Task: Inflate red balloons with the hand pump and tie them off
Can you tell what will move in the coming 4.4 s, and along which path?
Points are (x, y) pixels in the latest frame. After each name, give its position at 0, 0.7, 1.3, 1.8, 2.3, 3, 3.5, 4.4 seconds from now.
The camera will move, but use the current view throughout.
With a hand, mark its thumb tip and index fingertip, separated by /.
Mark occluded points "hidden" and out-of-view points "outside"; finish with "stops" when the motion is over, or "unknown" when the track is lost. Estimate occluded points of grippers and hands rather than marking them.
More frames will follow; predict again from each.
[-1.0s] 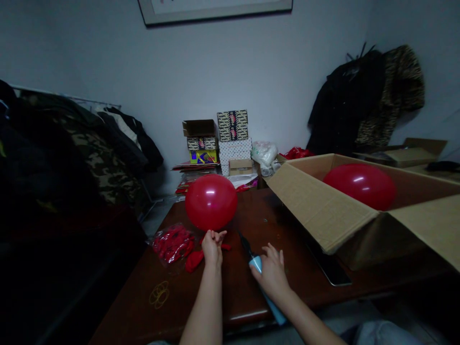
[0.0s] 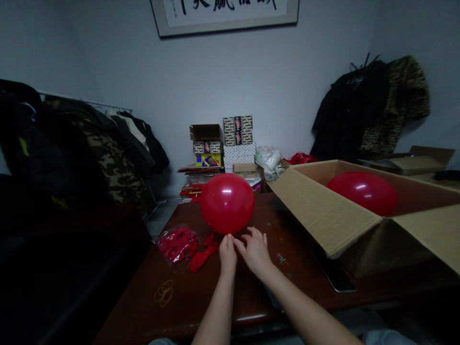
inflated red balloon: (227, 203) (226, 191) (213, 202) (197, 217) (221, 204) (207, 218) (216, 233) (231, 229)
left hand: (232, 235)/(235, 242) (240, 241)/(241, 248) (236, 244)/(240, 247) (236, 247)/(239, 248) (230, 251)/(231, 250) (224, 240)/(224, 242) (246, 247)/(246, 249) (257, 250)/(259, 252)
right hand: (237, 239)/(241, 238) (237, 232)/(237, 232) (240, 241)/(236, 241) (234, 242)/(232, 235) (231, 241)/(230, 241) (261, 231)/(261, 228) (278, 247)/(277, 243) (276, 253)/(274, 256)

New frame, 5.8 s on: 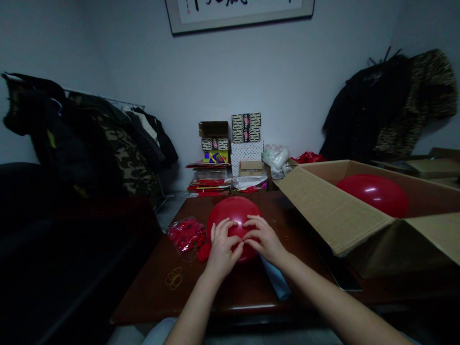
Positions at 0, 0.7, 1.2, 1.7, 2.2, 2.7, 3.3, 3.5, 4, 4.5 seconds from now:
inflated red balloon: (234, 225) (236, 226) (235, 234) (242, 242) (246, 232) (236, 233) (232, 239) (234, 235) (237, 236) (249, 249)
right hand: (246, 240)/(243, 241) (252, 248)/(250, 243) (246, 247)/(244, 247) (244, 230)/(239, 230) (247, 238)/(240, 234) (246, 233)/(245, 233) (243, 232)/(244, 234) (243, 233)/(243, 235) (254, 242)/(254, 247) (244, 230)/(240, 227)

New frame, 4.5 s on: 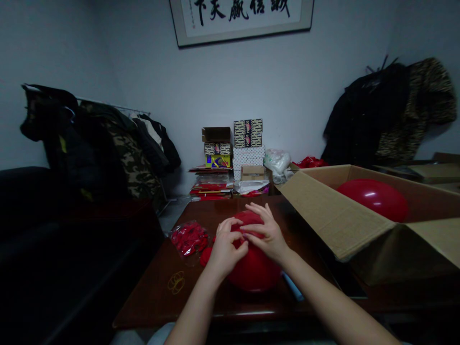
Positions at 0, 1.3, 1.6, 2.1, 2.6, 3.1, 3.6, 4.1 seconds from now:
inflated red balloon: (252, 252) (242, 249) (247, 250) (248, 248) (234, 250) (226, 256) (231, 245) (235, 245)
left hand: (245, 242)/(247, 245) (235, 239)/(239, 235) (237, 245)/(245, 243) (236, 246)/(242, 244) (228, 251)/(233, 251) (232, 239)/(236, 246) (229, 250)/(229, 254) (229, 243)/(230, 255)
right hand: (247, 233)/(242, 230) (242, 241)/(240, 240) (241, 242)/(241, 243) (238, 246)/(241, 246) (239, 244)/(240, 243) (236, 245)/(238, 247) (239, 249)/(239, 248) (236, 252)/(235, 251)

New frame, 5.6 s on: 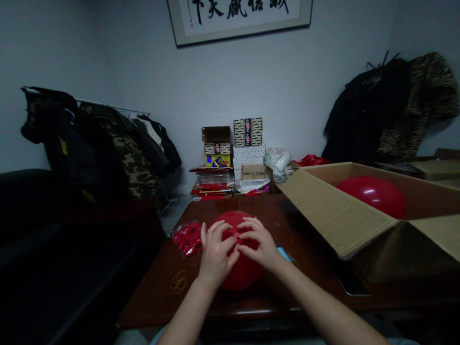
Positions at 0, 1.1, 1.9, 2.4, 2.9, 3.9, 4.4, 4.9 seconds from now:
left hand: (236, 245)/(240, 243) (232, 235)/(235, 249) (232, 236)/(237, 229) (241, 242)/(244, 235) (238, 241)/(242, 240) (238, 238)/(240, 235) stops
right hand: (240, 246)/(238, 241) (246, 234)/(246, 238) (243, 239)/(244, 243) (245, 236)/(246, 240) (245, 239)/(246, 237) (247, 234)/(246, 236) (247, 235)/(246, 237) (246, 239)/(243, 236)

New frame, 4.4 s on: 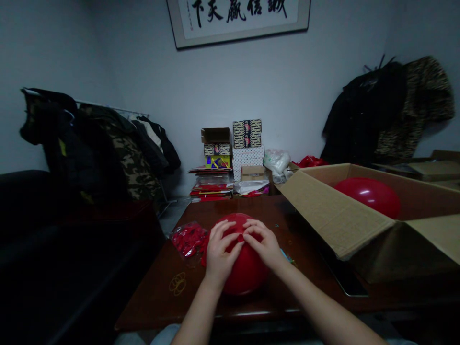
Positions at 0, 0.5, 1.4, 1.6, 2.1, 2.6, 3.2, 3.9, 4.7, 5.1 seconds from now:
inflated red balloon: (238, 254) (243, 253) (257, 216) (262, 210) (275, 190) (340, 158) (386, 167) (387, 177) (362, 185) (362, 185)
left hand: (240, 241)/(242, 235) (238, 239)/(241, 236) (237, 239)/(241, 236) (241, 236)/(244, 234) (261, 222)/(263, 218) (312, 197)/(312, 192) (360, 190)/(359, 186) (361, 199)/(359, 192) (269, 226)/(270, 219) (237, 251)/(239, 242)
right hand: (246, 235)/(245, 238) (245, 240)/(242, 237) (249, 238)/(242, 235) (252, 235)/(245, 229) (270, 220)/(264, 214) (322, 192)/(313, 188) (370, 186)/(360, 182) (378, 193)/(364, 190) (277, 226)/(268, 220) (247, 251)/(237, 248)

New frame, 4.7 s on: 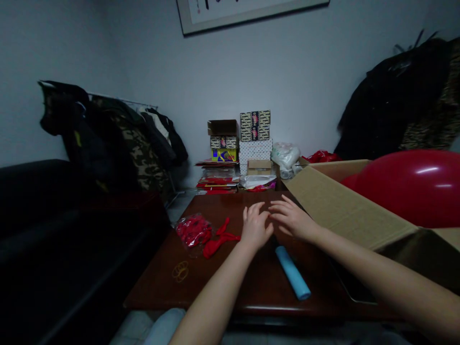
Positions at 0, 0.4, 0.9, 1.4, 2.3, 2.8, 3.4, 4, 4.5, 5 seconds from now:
blue hand pump: (290, 268) (290, 268) (290, 268) (290, 268) (290, 268) (290, 268) (291, 275) (271, 263) (263, 269) (258, 274)
uninflated red balloon: (212, 247) (212, 247) (212, 247) (215, 246) (216, 242) (232, 250) (235, 255) (228, 239) (225, 242) (225, 241)
left hand: (271, 223)/(272, 217) (237, 246)/(240, 238) (216, 251)/(218, 244) (208, 251)/(211, 249) (218, 243)/(220, 242) (234, 263)/(239, 267) (238, 259)/(245, 256) (227, 235)/(232, 233) (225, 240)/(231, 237) (227, 245)/(234, 244)
right hand: (279, 224)/(269, 218) (247, 247)/(236, 243) (238, 250)/(233, 249) (226, 243)/(224, 240) (232, 230)/(231, 229) (241, 259)/(239, 260) (270, 248)/(275, 240) (263, 264)/(266, 251) (257, 277)/(258, 260) (251, 281)/(253, 265)

